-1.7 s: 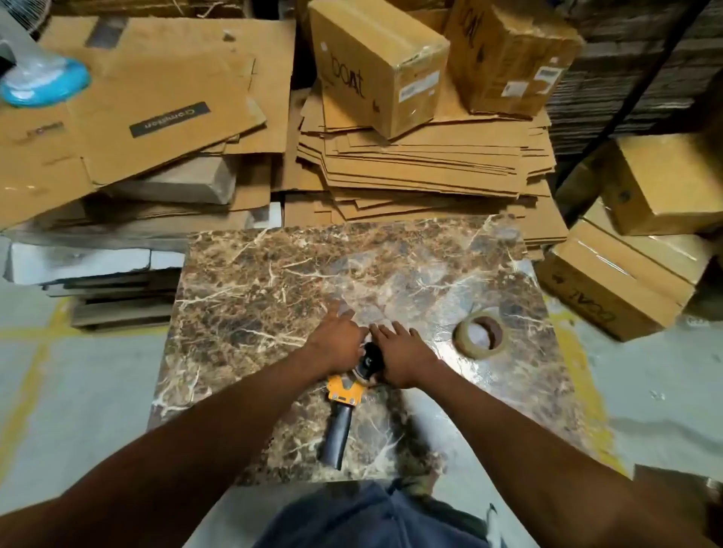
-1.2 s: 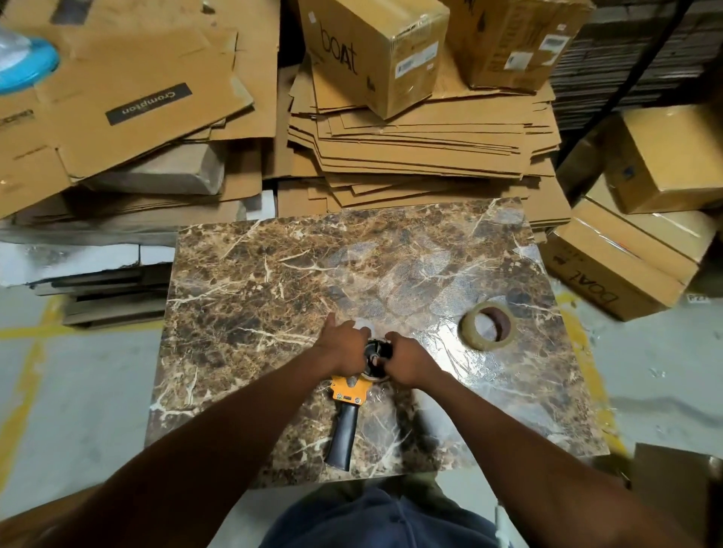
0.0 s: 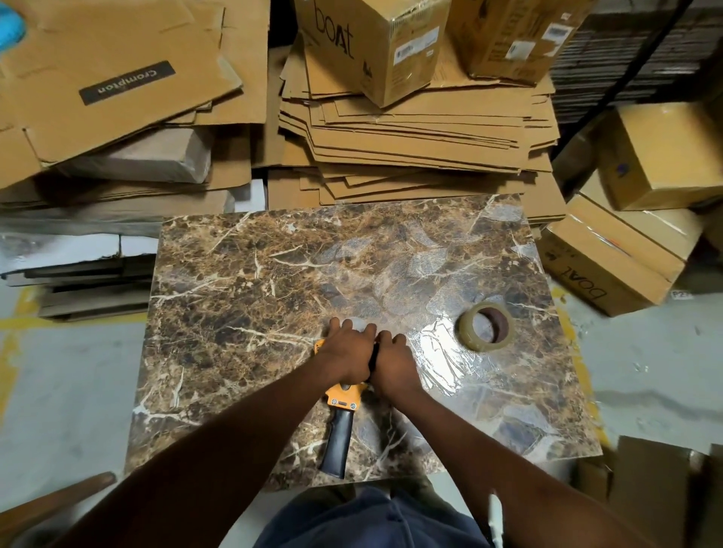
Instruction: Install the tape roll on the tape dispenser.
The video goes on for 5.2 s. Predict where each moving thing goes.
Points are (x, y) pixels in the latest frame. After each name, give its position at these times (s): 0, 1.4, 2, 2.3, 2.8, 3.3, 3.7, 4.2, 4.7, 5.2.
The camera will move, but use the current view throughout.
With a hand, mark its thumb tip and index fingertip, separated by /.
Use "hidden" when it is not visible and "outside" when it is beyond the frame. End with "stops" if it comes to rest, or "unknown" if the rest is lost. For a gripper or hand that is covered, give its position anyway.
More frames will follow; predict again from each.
full roll of clear tape: (485, 327) (485, 327) (485, 327) (485, 327) (485, 327) (485, 327) (459, 319) (477, 329) (480, 332) (428, 332)
empty brown cardboard tape core: hidden hidden hidden (363, 365) (413, 321) (415, 328) hidden hidden hidden hidden
left hand: (365, 366)/(368, 332) (366, 365)/(368, 315) (359, 356)/(370, 294) (367, 354)/(379, 282) (414, 317)/(427, 250) (422, 323)/(435, 271) (455, 333)/(464, 275) (470, 348)/(491, 291) (480, 354)/(497, 299) (410, 330)/(459, 306)
right hand: (363, 374)/(378, 348) (362, 366)/(378, 334) (357, 358)/(387, 304) (359, 347)/(391, 291) (413, 304)/(451, 260) (418, 314)/(439, 279) (455, 334)/(480, 280) (502, 343)/(510, 298) (491, 356)/(513, 307) (455, 320)/(461, 326)

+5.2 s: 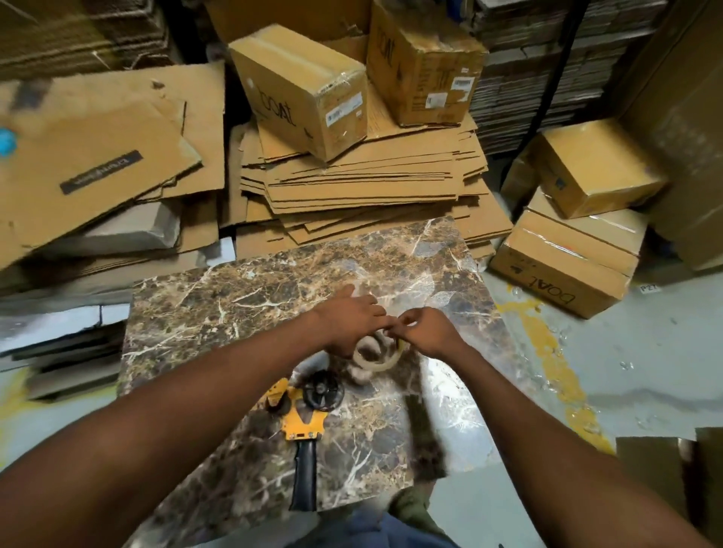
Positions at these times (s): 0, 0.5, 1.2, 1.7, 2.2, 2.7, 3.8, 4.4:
orange and black tape dispenser: (304, 420) (304, 420) (305, 427) (303, 426) (305, 428) (308, 433) (312, 445) (317, 458)
full roll of clear tape: (377, 348) (330, 374) (325, 388) (323, 384) (329, 388) (338, 391) (331, 402) (333, 412)
left hand: (352, 346)/(393, 318) (304, 413)/(313, 337) (305, 421)/(312, 356) (313, 413)/(304, 349) (316, 416)/(315, 359) (319, 414)/(316, 358) (324, 435)/(315, 364) (329, 447)/(316, 388)
right hand: (385, 329)/(397, 335) (326, 358)/(346, 368) (322, 373)/(338, 383) (311, 398)/(316, 343) (322, 404)/(318, 354) (343, 400)/(322, 358) (343, 412)/(345, 406) (350, 420)/(342, 411)

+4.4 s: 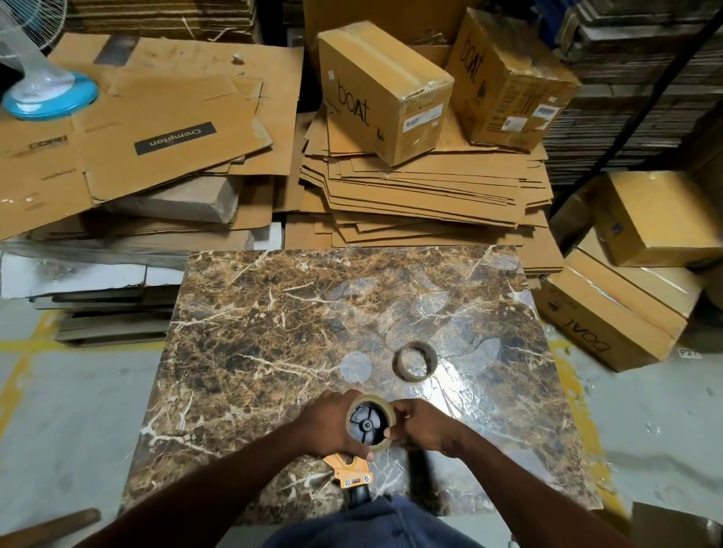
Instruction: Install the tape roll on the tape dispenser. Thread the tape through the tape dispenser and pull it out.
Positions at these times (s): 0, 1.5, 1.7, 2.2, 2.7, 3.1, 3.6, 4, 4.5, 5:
orange and black tape dispenser: (351, 468) (339, 459) (339, 450) (336, 430) (345, 413) (345, 413) (339, 439) (335, 442) (326, 433) (326, 433)
full roll of clear tape: (369, 423) (363, 426) (371, 427) (371, 424) (371, 424) (370, 428) (364, 426) (357, 431) stops
left hand: (375, 463)/(360, 396) (306, 418)/(301, 435) (322, 395)/(321, 409) (325, 405)/(324, 408) (341, 417)/(336, 410) (333, 423)/(336, 414) (322, 422)/(325, 425) (322, 417)/(323, 425) (287, 398)/(289, 406) (289, 363)/(297, 356)
right hand: (394, 438)/(385, 426) (376, 415)/(363, 387) (378, 410)/(363, 397) (389, 417)/(393, 405) (387, 418)/(395, 408) (385, 422)/(391, 411) (367, 413)/(359, 375) (344, 448)/(340, 384) (352, 454)/(342, 386) (351, 447)/(340, 387)

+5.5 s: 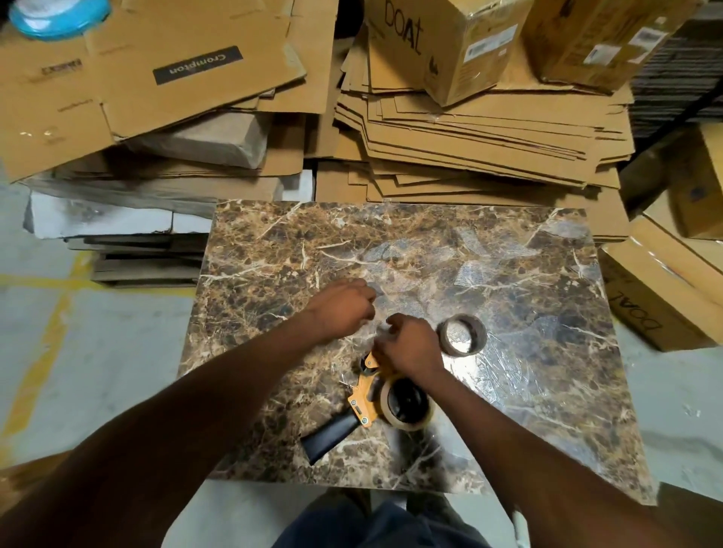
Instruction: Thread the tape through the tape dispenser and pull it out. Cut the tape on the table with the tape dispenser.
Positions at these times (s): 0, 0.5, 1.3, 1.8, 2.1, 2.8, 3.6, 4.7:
orange and black tape dispenser: (364, 401) (364, 401) (373, 391) (375, 392) (379, 390) (370, 390) (367, 392) (388, 345)
full roll of clear tape: (406, 402) (406, 402) (409, 403) (408, 406) (409, 406) (409, 405) (402, 406) (373, 340)
left hand: (364, 319)/(371, 315) (366, 316)/(368, 313) (364, 379)/(347, 377) (375, 384)/(358, 373) (373, 381)/(366, 343) (397, 336)/(382, 345) (375, 330)/(375, 337) (352, 291)/(364, 293)
right hand: (378, 337)/(388, 335) (372, 325)/(376, 333) (400, 316)/(401, 322) (411, 321)/(407, 328) (415, 323)/(414, 331) (407, 322)/(434, 292) (323, 408)/(324, 413) (389, 381)/(401, 378)

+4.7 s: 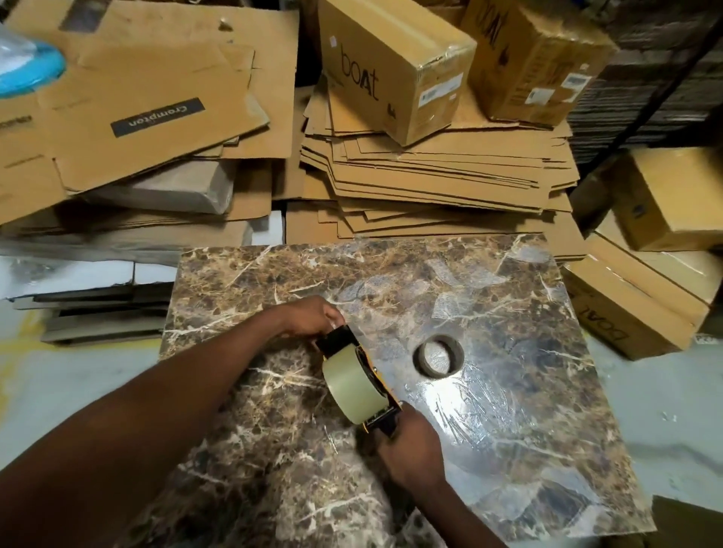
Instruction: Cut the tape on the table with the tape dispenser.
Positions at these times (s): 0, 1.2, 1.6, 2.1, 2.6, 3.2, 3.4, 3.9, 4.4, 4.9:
orange and black tape dispenser: (371, 390) (362, 359) (375, 384) (410, 453) (419, 473) (418, 464) (410, 451) (432, 526) outside (424, 431)
full roll of clear tape: (355, 384) (355, 338) (364, 361) (399, 427) (405, 443) (400, 430) (391, 412) (417, 485) (431, 501) (401, 382)
left hand: (329, 335)/(341, 335) (332, 312)/(338, 249) (340, 319)/(333, 250) (324, 317)/(350, 267) (377, 410)/(364, 347) (366, 404)/(366, 347) (375, 413)/(366, 347) (388, 412)/(364, 346) (390, 418)/(364, 347) (372, 358)/(385, 366)
right hand: (375, 429)/(387, 425) (361, 380)/(376, 394) (377, 413)/(392, 425) (411, 488)/(423, 506) (425, 505)/(437, 518) (424, 496)/(438, 503) (437, 488)/(438, 485) outside/(463, 547) outside (451, 453)/(469, 456)

